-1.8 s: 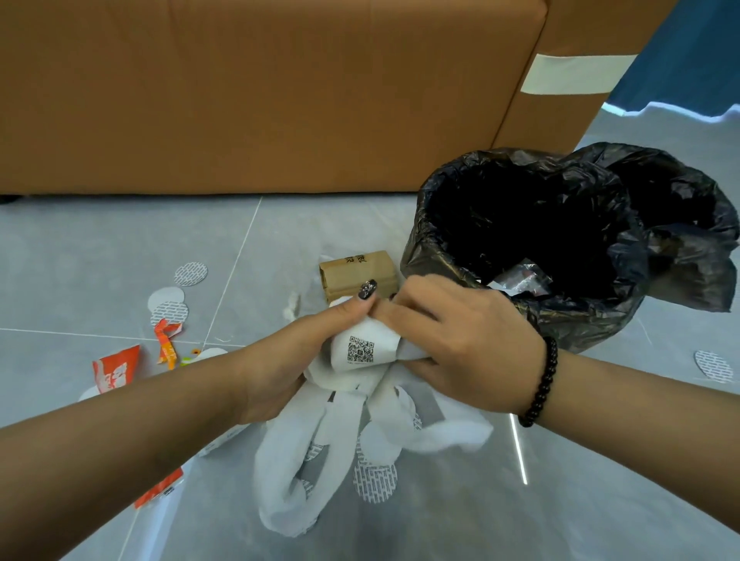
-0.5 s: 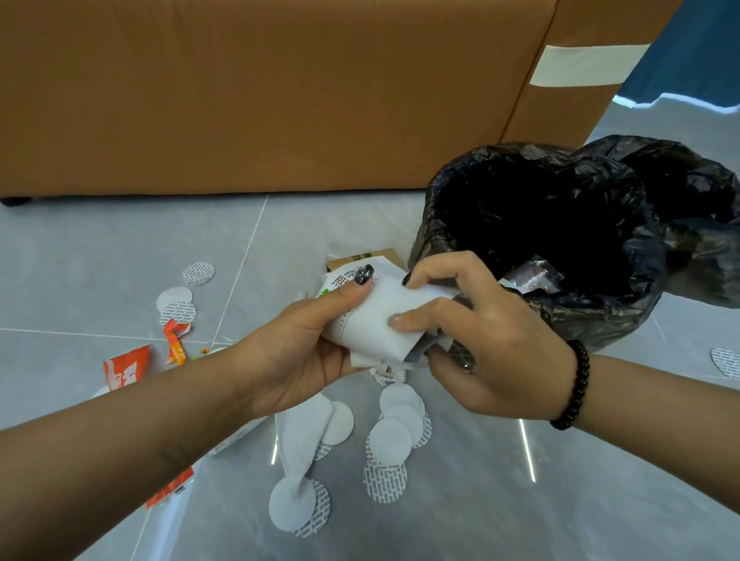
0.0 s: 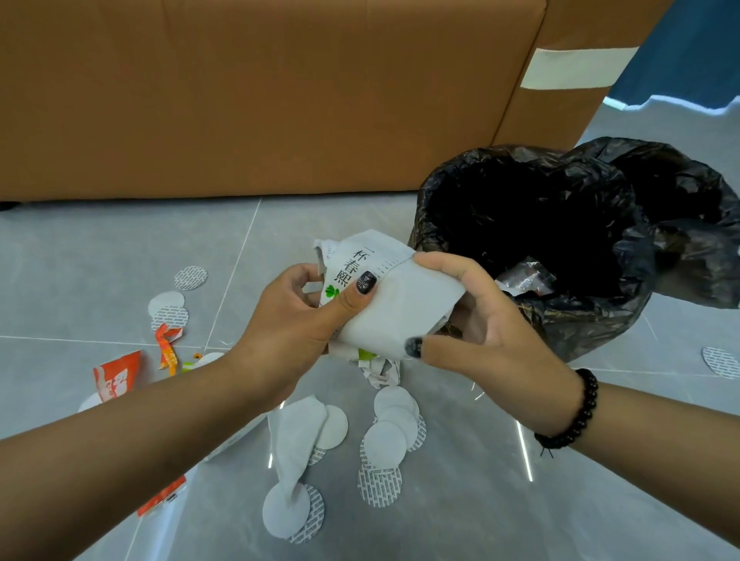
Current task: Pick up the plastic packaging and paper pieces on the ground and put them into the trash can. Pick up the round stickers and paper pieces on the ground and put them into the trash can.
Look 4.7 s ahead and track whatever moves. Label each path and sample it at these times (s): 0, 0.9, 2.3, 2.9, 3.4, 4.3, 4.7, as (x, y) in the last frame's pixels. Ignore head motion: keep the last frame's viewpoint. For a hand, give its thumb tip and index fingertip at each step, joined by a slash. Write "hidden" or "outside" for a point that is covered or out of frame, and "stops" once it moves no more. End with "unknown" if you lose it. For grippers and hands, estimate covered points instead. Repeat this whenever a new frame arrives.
white bag with handles: (387, 295) (540, 202) (492, 279) (466, 271) stops
trash can with black liner: (534, 243) (534, 243) (522, 262) (514, 284) (507, 284) (478, 296) (478, 302)
left hand: (369, 287)/(352, 273) (488, 208)/(502, 208) (418, 296)/(442, 273) (418, 210)/(403, 186) (484, 214)/(520, 173) (460, 149)/(456, 151) unknown
right hand: (413, 354)/(410, 260) (539, 242)/(568, 192) (511, 274)/(517, 228) (611, 216)/(615, 228) (604, 210)/(609, 211) (600, 245)/(594, 270) unknown

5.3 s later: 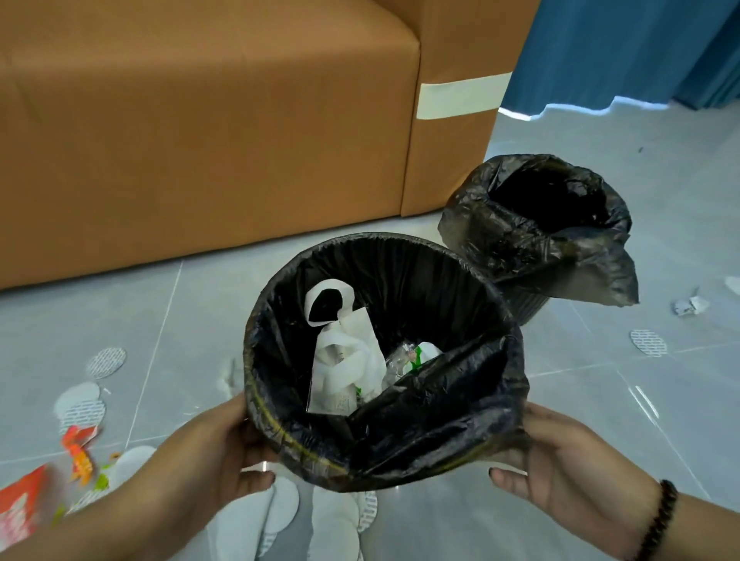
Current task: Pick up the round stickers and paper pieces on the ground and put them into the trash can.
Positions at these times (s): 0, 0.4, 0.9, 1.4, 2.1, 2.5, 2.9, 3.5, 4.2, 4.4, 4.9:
trash can with black liner: (385, 364) (420, 321) (426, 309) stops
printed round sticker: outside outside outside outside outside outside outside outside (296, 430) (315, 338) (372, 262)
bunch of white round stickers: (340, 512) (340, 512) (340, 512) (340, 512) (340, 512) (340, 512) (336, 535) (349, 560) (340, 549) (347, 518) (484, 285)
left hand: (269, 401)/(303, 416) (306, 375)/(330, 378) (359, 382)/(372, 384) (329, 438)/(325, 450) outside/(263, 560) outside outside/(247, 541) outside/(248, 554) (290, 442)/(290, 419) (281, 341)/(305, 329) (361, 249)/(373, 261)
right hand: (497, 432)/(464, 412) (576, 353)/(499, 363) (510, 382)/(500, 391) (442, 448)/(451, 462) (325, 550)/(314, 510) outside/(343, 526) (385, 554)/(365, 539) (386, 554)/(364, 483) (379, 502)/(373, 501) (401, 445)/(388, 451) (502, 262)/(495, 248)

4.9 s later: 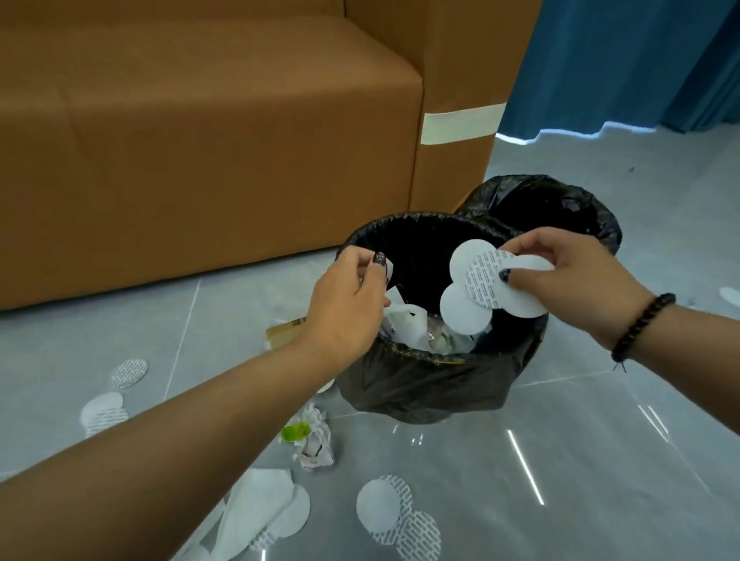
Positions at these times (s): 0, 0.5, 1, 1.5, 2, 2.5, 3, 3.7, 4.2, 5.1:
plain white round sticker: (378, 505) (378, 505) (378, 505) (374, 502) (372, 508) (346, 508) (333, 465) (337, 340) (364, 351) hidden
overlapping printed round stickers: (398, 509) (398, 509) (398, 509) (396, 505) (392, 518) (367, 522) (364, 487) (393, 369) (438, 336) (438, 336)
printed round sticker: (419, 537) (419, 537) (419, 537) (419, 537) (416, 540) (432, 539) (412, 470) (423, 421) hidden hidden
left hand: (378, 256)/(387, 268) (358, 373)/(364, 388) (371, 510)/(373, 473) (375, 525)/(360, 497) (368, 530)/(366, 498) (352, 530)/(334, 522) (346, 472)/(350, 452) (348, 336)/(355, 356) (361, 359)/(377, 346) (251, 439)/(262, 436)
right hand: (502, 267)/(496, 255) (433, 370)/(414, 354) (417, 489)/(399, 473) (416, 525)/(409, 488) (422, 522)/(408, 498) (427, 508)/(414, 496) (413, 459)/(395, 430) (426, 394)/(405, 391) (473, 270)/(478, 239) (449, 301)/(443, 287)

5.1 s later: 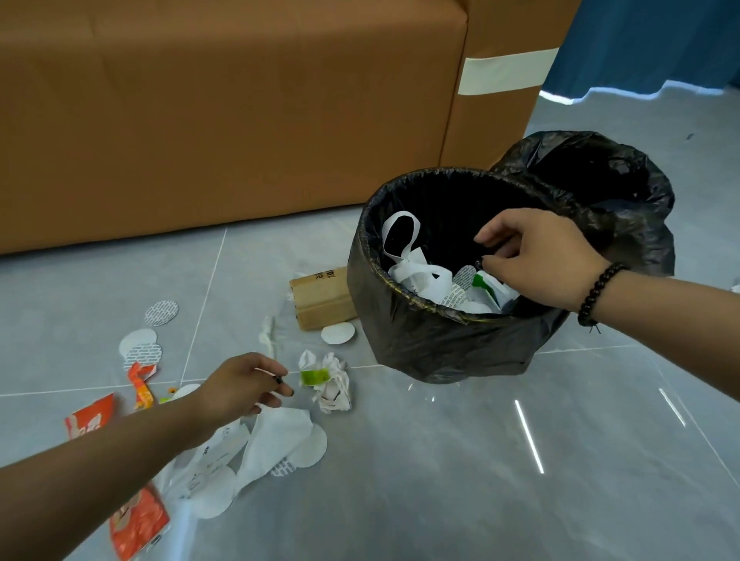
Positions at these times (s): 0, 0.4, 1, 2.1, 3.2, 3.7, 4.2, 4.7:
crumpled white and green paper: (326, 381) (326, 381) (317, 392) (447, 208) (394, 271) stops
white plastic packaging: (206, 459) (206, 459) (190, 449) (270, 398) (305, 390) (322, 363) (333, 346) (341, 350)
left hand: (274, 379)/(285, 377) (256, 400)/(265, 388) (201, 411)/(175, 380) (284, 376)/(274, 354) (332, 357)/(335, 326) (337, 358)/(330, 339) (341, 356)/(349, 324) (337, 353)/(345, 320)
right hand: (479, 256)/(475, 242) (367, 345)/(352, 335) (329, 407)/(314, 376) (444, 209)/(459, 179) (359, 332)/(352, 306) (367, 336)/(359, 280) (372, 321)/(355, 307) (375, 335)/(355, 291)

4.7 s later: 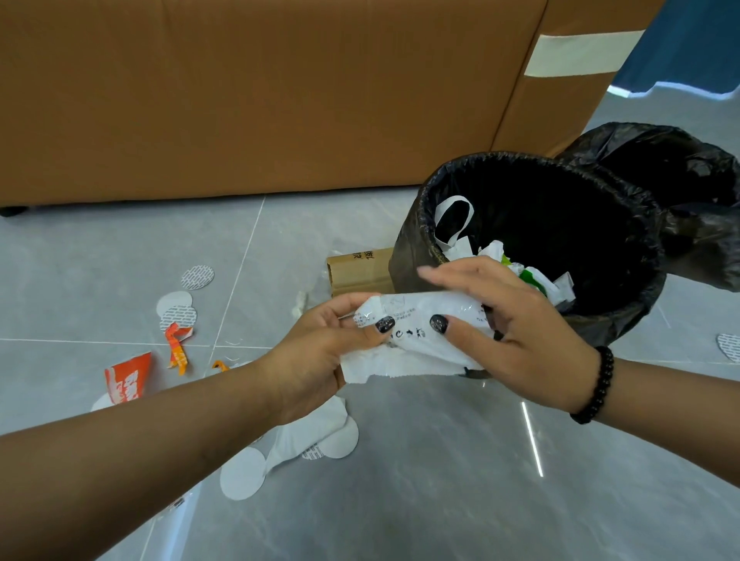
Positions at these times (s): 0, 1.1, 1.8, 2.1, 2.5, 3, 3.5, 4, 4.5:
white plastic packaging: (414, 333) (413, 326) (516, 217) (499, 261) (511, 276) stops
large orange snack wrapper: (129, 382) (129, 382) (129, 382) (129, 382) (129, 382) (129, 382) (50, 415) (119, 417) (222, 353)
left hand: (394, 336)/(398, 302) (384, 326)/(388, 278) (383, 318)/(385, 313) (373, 330)/(379, 323) (341, 366)/(351, 359) (259, 396)/(265, 386) (141, 445)/(70, 433) (124, 440)/(94, 421) (228, 333)/(230, 318)
right hand: (439, 322)/(419, 273) (428, 338)/(421, 287) (519, 227)/(521, 200) (498, 256)/(503, 243) (461, 213)/(446, 188) (318, 339)/(304, 328) (345, 417)/(333, 411) (380, 435)/(373, 428) (380, 404)/(373, 393)

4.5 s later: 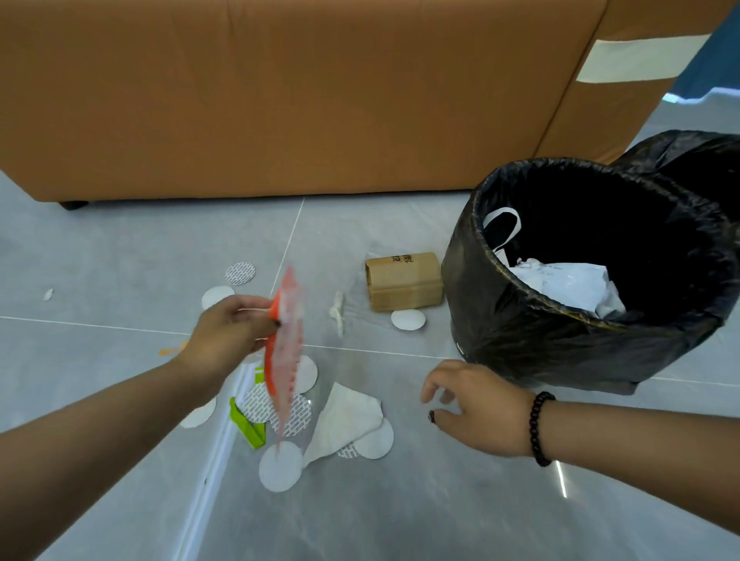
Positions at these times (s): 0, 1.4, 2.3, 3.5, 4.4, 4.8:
large orange snack wrapper: (283, 347) (429, 396) (464, 383) (428, 360) (464, 320) (576, 252)
left hand: (277, 328)/(279, 314) (410, 357)/(414, 337) (419, 330)/(446, 360) (409, 364)/(407, 337) (443, 340)/(424, 309) (420, 356)/(413, 332)
right hand: (424, 407)/(416, 396) (459, 350)/(430, 354) (455, 349)/(452, 339) (444, 356)/(435, 338) (482, 327)/(475, 306) (603, 247)/(584, 242)

